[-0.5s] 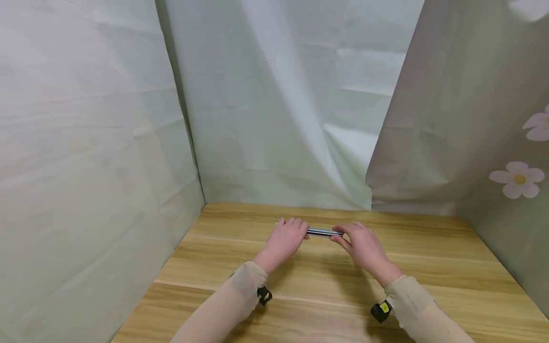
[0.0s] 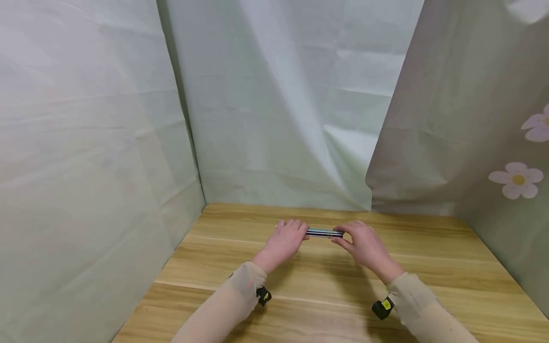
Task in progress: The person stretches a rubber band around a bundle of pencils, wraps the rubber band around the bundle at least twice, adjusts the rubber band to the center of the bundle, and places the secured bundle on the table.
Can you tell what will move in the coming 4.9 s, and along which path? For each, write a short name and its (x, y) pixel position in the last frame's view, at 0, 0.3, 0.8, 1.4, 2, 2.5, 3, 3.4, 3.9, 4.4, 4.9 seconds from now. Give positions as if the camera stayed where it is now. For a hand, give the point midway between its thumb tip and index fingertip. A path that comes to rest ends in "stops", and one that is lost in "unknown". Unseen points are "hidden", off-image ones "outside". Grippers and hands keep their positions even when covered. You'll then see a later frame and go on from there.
bundle of dark pencils: (312, 232) (313, 232) (317, 236) (318, 237) (316, 236) (318, 236) (316, 236) (318, 239) stops
thin yellowish rubber band: (332, 234) (331, 234) (330, 238) (331, 239) (332, 237) (331, 237) (331, 238) (329, 240) (329, 241) (329, 242) (321, 242)
left hand: (297, 236) (299, 235) (304, 240) (303, 241) (302, 241) (304, 241) (302, 240) (308, 244) stops
right hand: (324, 237) (325, 237) (317, 240) (325, 241) (325, 239) (321, 240) (323, 240) (319, 244) (323, 245) (318, 245) (313, 247)

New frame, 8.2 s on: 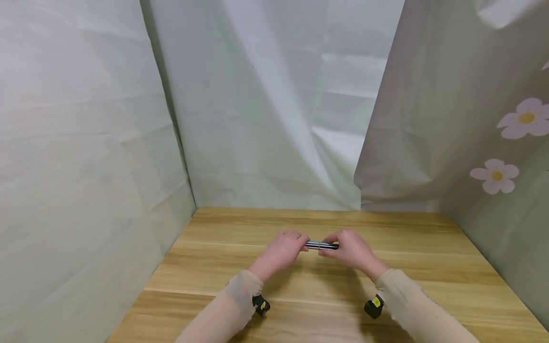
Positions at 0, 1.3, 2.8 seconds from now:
bundle of dark pencils: (310, 244) (308, 245) (307, 262)
thin yellowish rubber band: (321, 246) (313, 246) (311, 263)
left hand: (299, 248) (296, 248) (291, 266)
right hand: (311, 251) (310, 251) (315, 268)

